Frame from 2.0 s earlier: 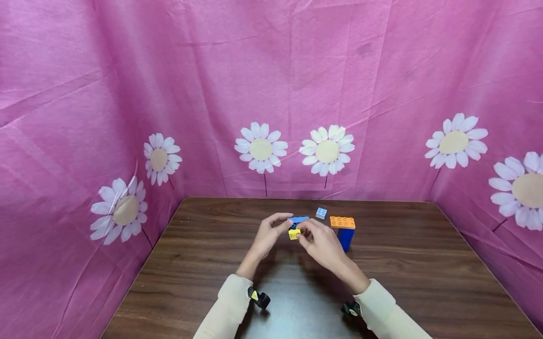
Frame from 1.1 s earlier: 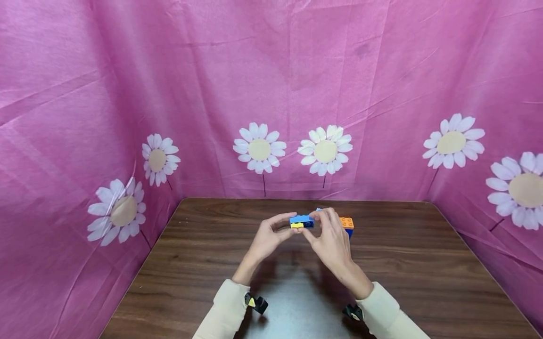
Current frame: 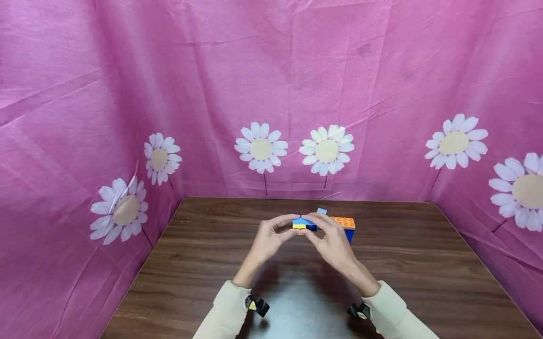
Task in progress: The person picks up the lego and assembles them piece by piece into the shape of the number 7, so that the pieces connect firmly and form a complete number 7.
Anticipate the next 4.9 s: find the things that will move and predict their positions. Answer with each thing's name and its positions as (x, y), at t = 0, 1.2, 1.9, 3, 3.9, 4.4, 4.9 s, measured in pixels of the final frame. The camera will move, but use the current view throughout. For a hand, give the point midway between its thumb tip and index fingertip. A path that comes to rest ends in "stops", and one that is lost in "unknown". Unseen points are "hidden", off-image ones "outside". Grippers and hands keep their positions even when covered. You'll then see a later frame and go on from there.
long sky-blue lego brick: (303, 222) (311, 222) (327, 215) (333, 222) (334, 222) (330, 216) (326, 218)
small yellow lego piece: (299, 227) hidden hidden (327, 226) (328, 226) hidden hidden
dark blue lego column with orange top: (348, 231) (343, 235) stops
left hand: (306, 225) (324, 224) (341, 218) (351, 218) (350, 219) (345, 215) (340, 221)
right hand: (307, 226) (337, 223) (351, 224) (352, 225) (352, 224) (351, 225) (346, 226)

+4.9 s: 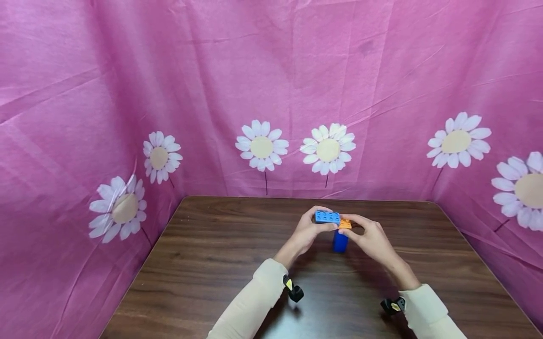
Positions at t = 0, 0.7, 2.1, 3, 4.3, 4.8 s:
long sky-blue lego brick: (327, 218) (309, 222) (299, 223) (300, 223) (302, 218) (304, 216)
dark blue lego column with orange top: (341, 237) (324, 240) (316, 241) (317, 240) (319, 235) (320, 234)
left hand: (341, 220) (324, 225) (313, 225) (315, 226) (316, 221) (318, 220)
right hand: (347, 225) (336, 211) (326, 215) (326, 216) (330, 208) (330, 213)

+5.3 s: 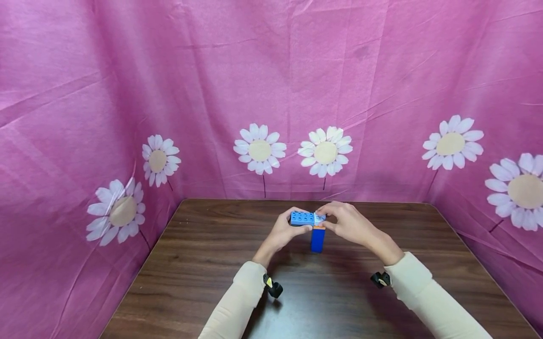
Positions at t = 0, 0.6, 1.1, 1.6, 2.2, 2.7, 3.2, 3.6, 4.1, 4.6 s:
small pale blue square lego brick: (319, 218) (319, 219) (319, 220) (319, 220) (320, 220) (319, 221) (316, 222) (310, 217) stops
left hand: (316, 222) (316, 222) (316, 222) (317, 221) (316, 221) (315, 221) (297, 220) (293, 215) (292, 219) (292, 220)
right hand: (325, 221) (325, 223) (324, 225) (325, 225) (324, 225) (326, 229) (324, 233) (319, 230) stops

